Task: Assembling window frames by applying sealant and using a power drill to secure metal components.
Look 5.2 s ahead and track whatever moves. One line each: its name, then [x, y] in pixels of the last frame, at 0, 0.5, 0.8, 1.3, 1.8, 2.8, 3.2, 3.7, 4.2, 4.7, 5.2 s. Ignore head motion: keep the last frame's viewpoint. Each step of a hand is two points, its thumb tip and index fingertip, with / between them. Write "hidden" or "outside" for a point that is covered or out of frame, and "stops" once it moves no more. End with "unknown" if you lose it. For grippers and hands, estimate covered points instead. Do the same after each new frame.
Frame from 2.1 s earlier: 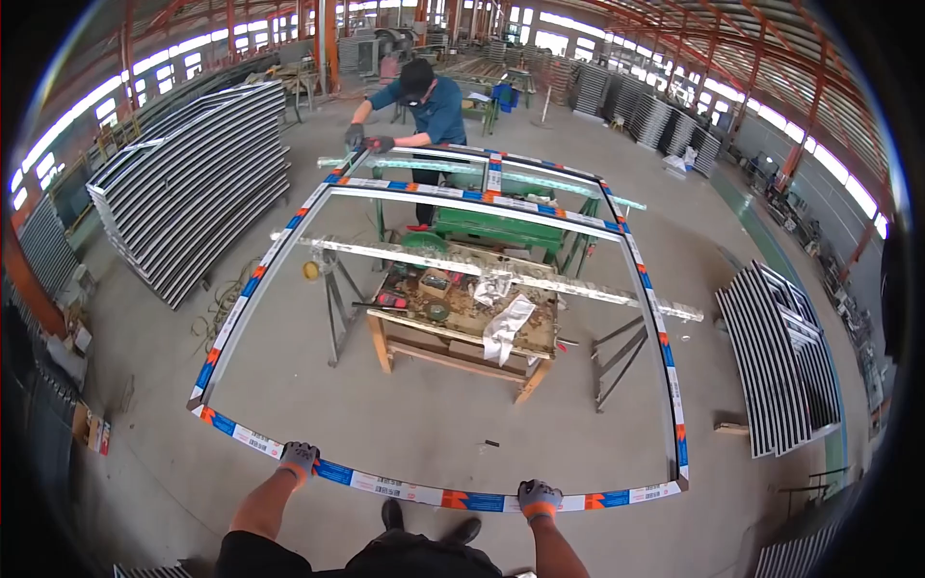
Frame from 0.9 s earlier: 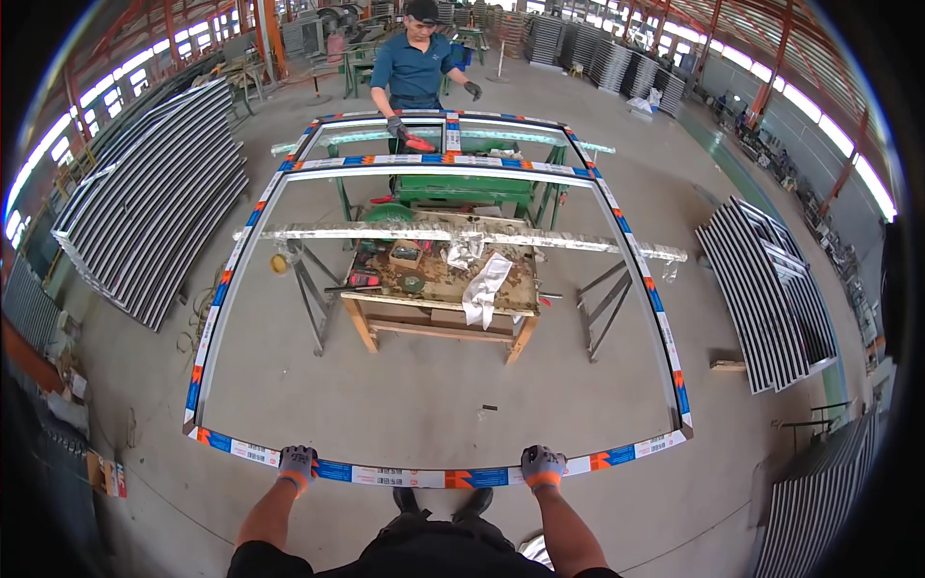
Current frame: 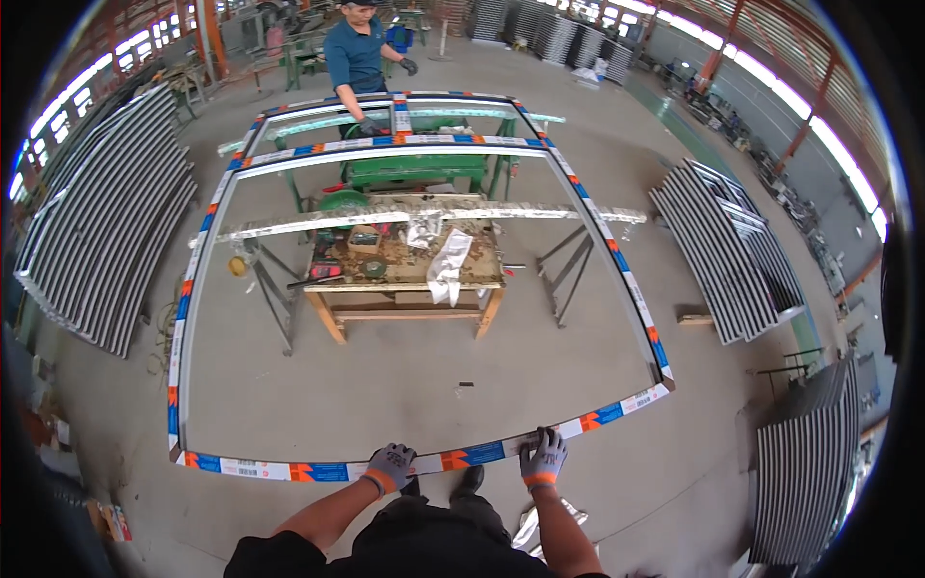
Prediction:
large window frame with blue and orange tape, silver inner edge: [405, 257] [405, 255] [413, 256] [467, 261] [522, 250] [654, 233] [680, 221] [727, 242] [746, 242] [763, 255] [774, 261]
left hand: [414, 475]/[409, 457] [416, 479]/[409, 461] [421, 476]/[417, 460] [404, 475]/[401, 458] [448, 457]/[447, 439] [662, 346]/[663, 335] [695, 313]/[696, 302] [744, 314]/[743, 308] [762, 306]/[762, 301] [777, 312]/[775, 305] [788, 311]/[785, 306]
right hand: [525, 446]/[539, 432] [527, 560]/[535, 561] [510, 567]/[517, 569] outside [583, 559]/[579, 560] [611, 542]/[610, 544] [726, 478]/[722, 482] [737, 446]/[733, 450] [793, 407]/[791, 408] [842, 327]/[843, 329] [837, 318]/[837, 322]

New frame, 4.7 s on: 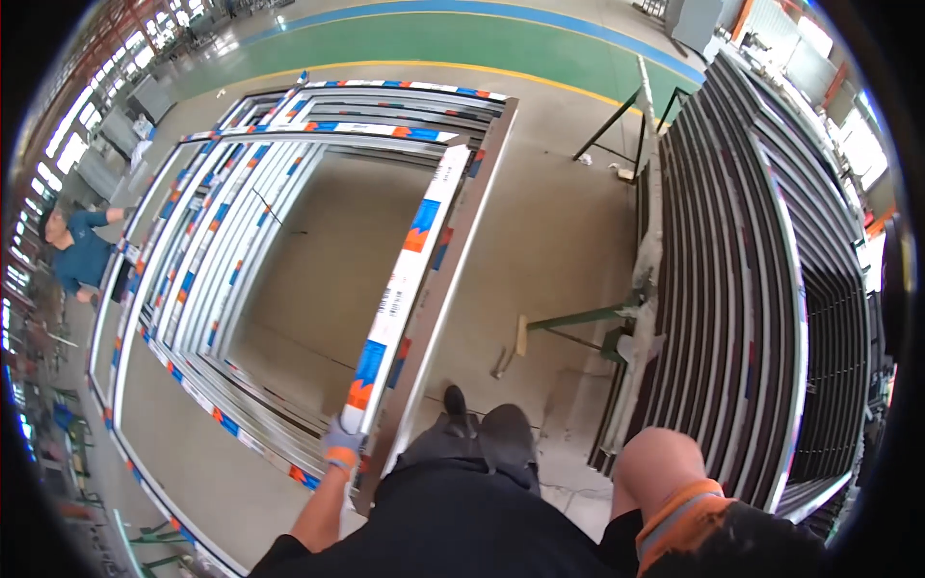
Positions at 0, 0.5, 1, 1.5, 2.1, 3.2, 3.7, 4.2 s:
large window frame with blue and orange tape, silver inner edge: [238, 303] [284, 232] [317, 198] [273, 207] [241, 293] [145, 400] stops
left hand: [361, 434]/[342, 418] [407, 341]/[389, 334] [447, 297]/[427, 288] [455, 288]/[436, 284] [470, 487]/[466, 491] outside outside outside
right hand: [719, 419]/[737, 403] [653, 156]/[663, 157] [631, 112]/[640, 120] [458, 243]/[449, 222] [392, 375]/[375, 360] outside outside outside

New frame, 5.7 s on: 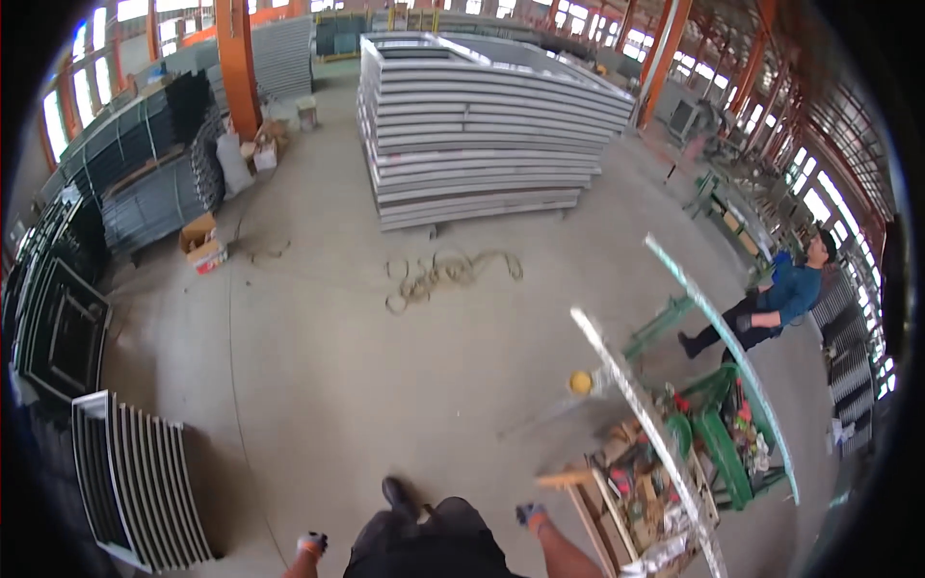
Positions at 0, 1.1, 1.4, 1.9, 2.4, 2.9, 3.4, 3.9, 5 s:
large window frame with blue and orange tape, dark inner edge: [491, 58] [470, 21] [479, 25] [459, 21] [491, 54] [546, 73] [551, 77] [559, 77] [546, 89]
left hand: [326, 527]/[328, 531] [397, 72]/[392, 56] [405, 58]/[399, 50] [415, 71]/[407, 68] [468, 124]/[478, 117] [414, 83]/[424, 66] [418, 85]/[431, 78] [420, 94]/[431, 97] [422, 123]/[433, 125]
right hand: [525, 500]/[519, 508] [501, 362]/[495, 363] [472, 338]/[466, 340] [431, 197]/[441, 193] [420, 161]/[441, 155] [470, 202]/[465, 193] [446, 169]/[461, 181] [456, 148]/[457, 160] [442, 146]/[446, 160]

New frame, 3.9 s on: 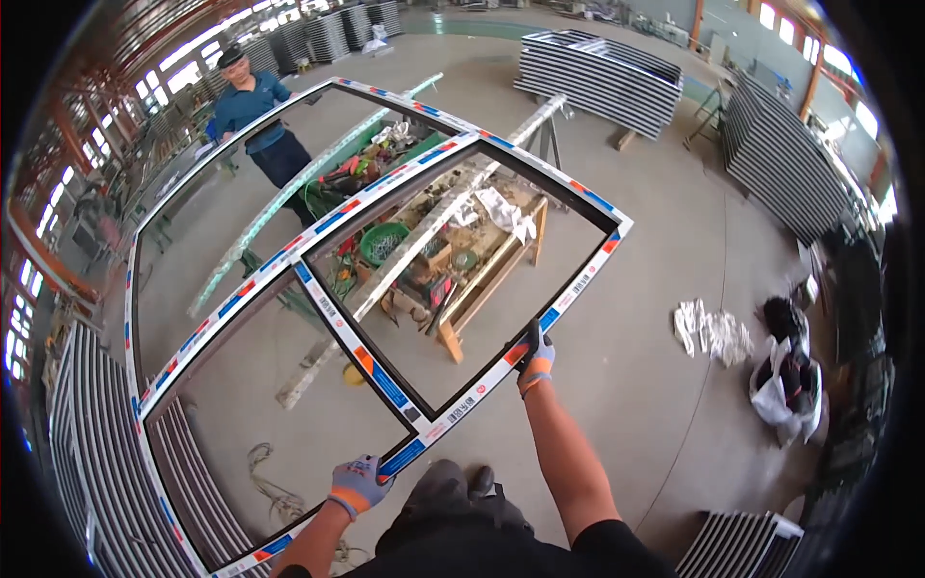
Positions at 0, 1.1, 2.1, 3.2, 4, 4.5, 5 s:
large window frame with blue and orange tape, dark inner edge: [340, 238] [271, 308] [391, 302] hidden [287, 269] stops
left hand: [392, 477]/[376, 465] [415, 463]/[409, 446] [342, 509]/[329, 495] outside outside unknown
right hand: [531, 322]/[527, 327] [458, 401]/[452, 402] outside outside unknown

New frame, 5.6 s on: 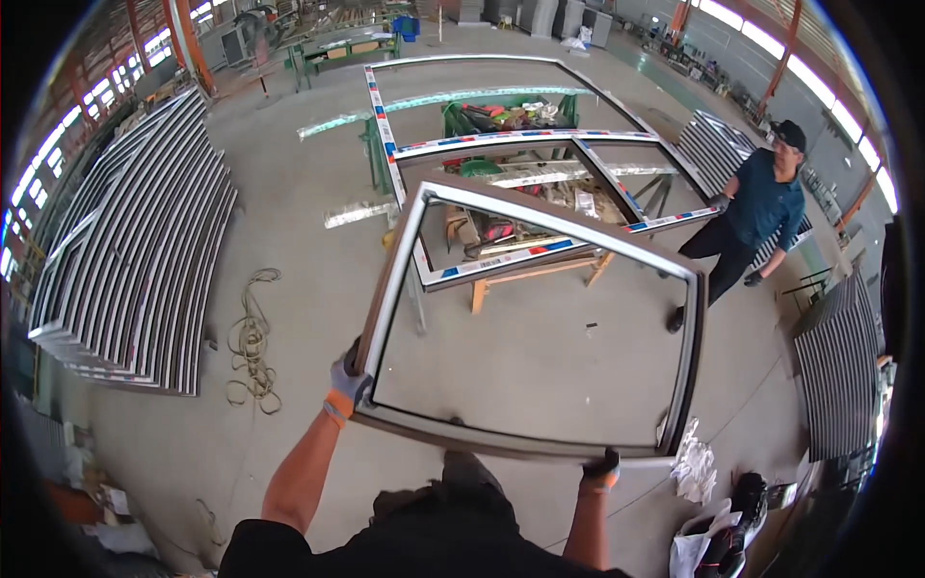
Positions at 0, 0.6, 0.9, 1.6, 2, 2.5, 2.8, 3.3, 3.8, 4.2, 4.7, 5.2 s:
large window frame with blue and orange tape, dark inner edge: [520, 142] [520, 142] [520, 142] [432, 91] [469, 104] [474, 125] [476, 128] [499, 144] [506, 155] stops
small brown window sash frame: [535, 325] [492, 204] [518, 233] [489, 216] stops
caulking gun with red handle and white sealant tube: hidden hidden hidden [454, 163] [454, 163] [467, 200] [462, 196] [425, 124] [350, 131] [352, 131] [358, 119] [360, 113]
left hand: [365, 376]/[360, 339] [383, 226]/[377, 222] [375, 239]/[378, 233] [242, 234]/[241, 239] [354, 129]/[355, 123] [386, 122]/[392, 118] [383, 119]/[389, 116] [392, 121]/[399, 119] [383, 123]/[384, 138] [383, 132]/[381, 145] [388, 126]/[385, 139] [391, 125]/[386, 137]
right hand: [611, 448]/[606, 445] [561, 270]/[561, 272] [503, 271]/[520, 294] [378, 137]/[391, 129] [419, 144]/[425, 150] [458, 196]/[467, 207] [451, 197]/[453, 202] [405, 128]/[409, 133] [315, 137]/[322, 144] [314, 130]/[322, 135] [320, 121]/[326, 116] [324, 108]/[332, 113]

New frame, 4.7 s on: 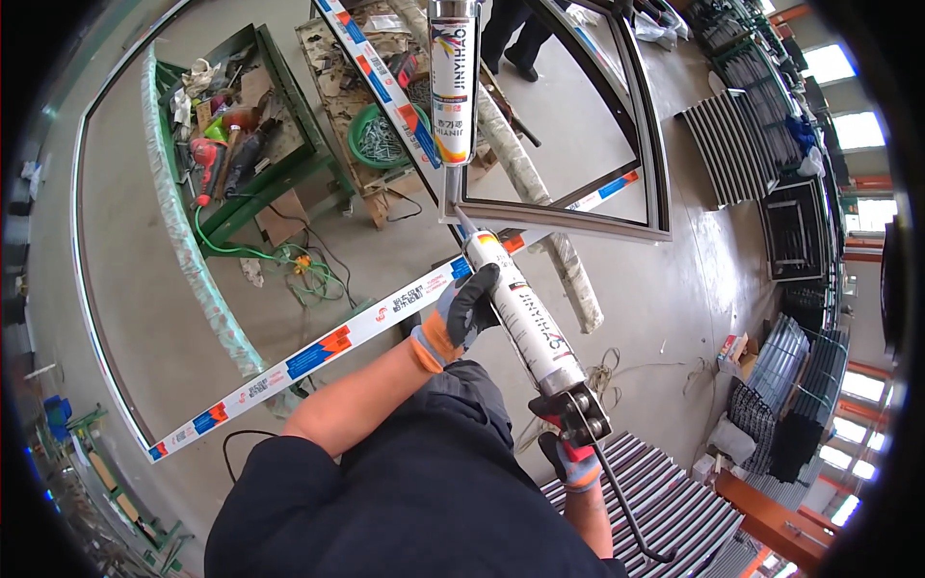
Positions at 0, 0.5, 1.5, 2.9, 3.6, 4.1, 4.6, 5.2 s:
caulking gun with red handle and white sealant tube: [538, 335] [542, 331] [688, 328] [739, 293] [750, 205] [737, 111] [706, 47] [740, 135]
left hand: [489, 268]/[504, 268] [489, 260]/[509, 264] [664, 265]/[662, 274] [708, 261]/[701, 268] [681, 263]/[679, 265] [675, 253]/[674, 249] [692, 226]/[688, 224] [694, 260]/[684, 250]
right hand: [538, 432]/[546, 421] [540, 441]/[557, 405] [677, 387]/[681, 375] [751, 345]/[746, 319] [761, 247]/[751, 233] [745, 140]/[739, 141] [715, 68]/[710, 71] [766, 178]/[746, 152]

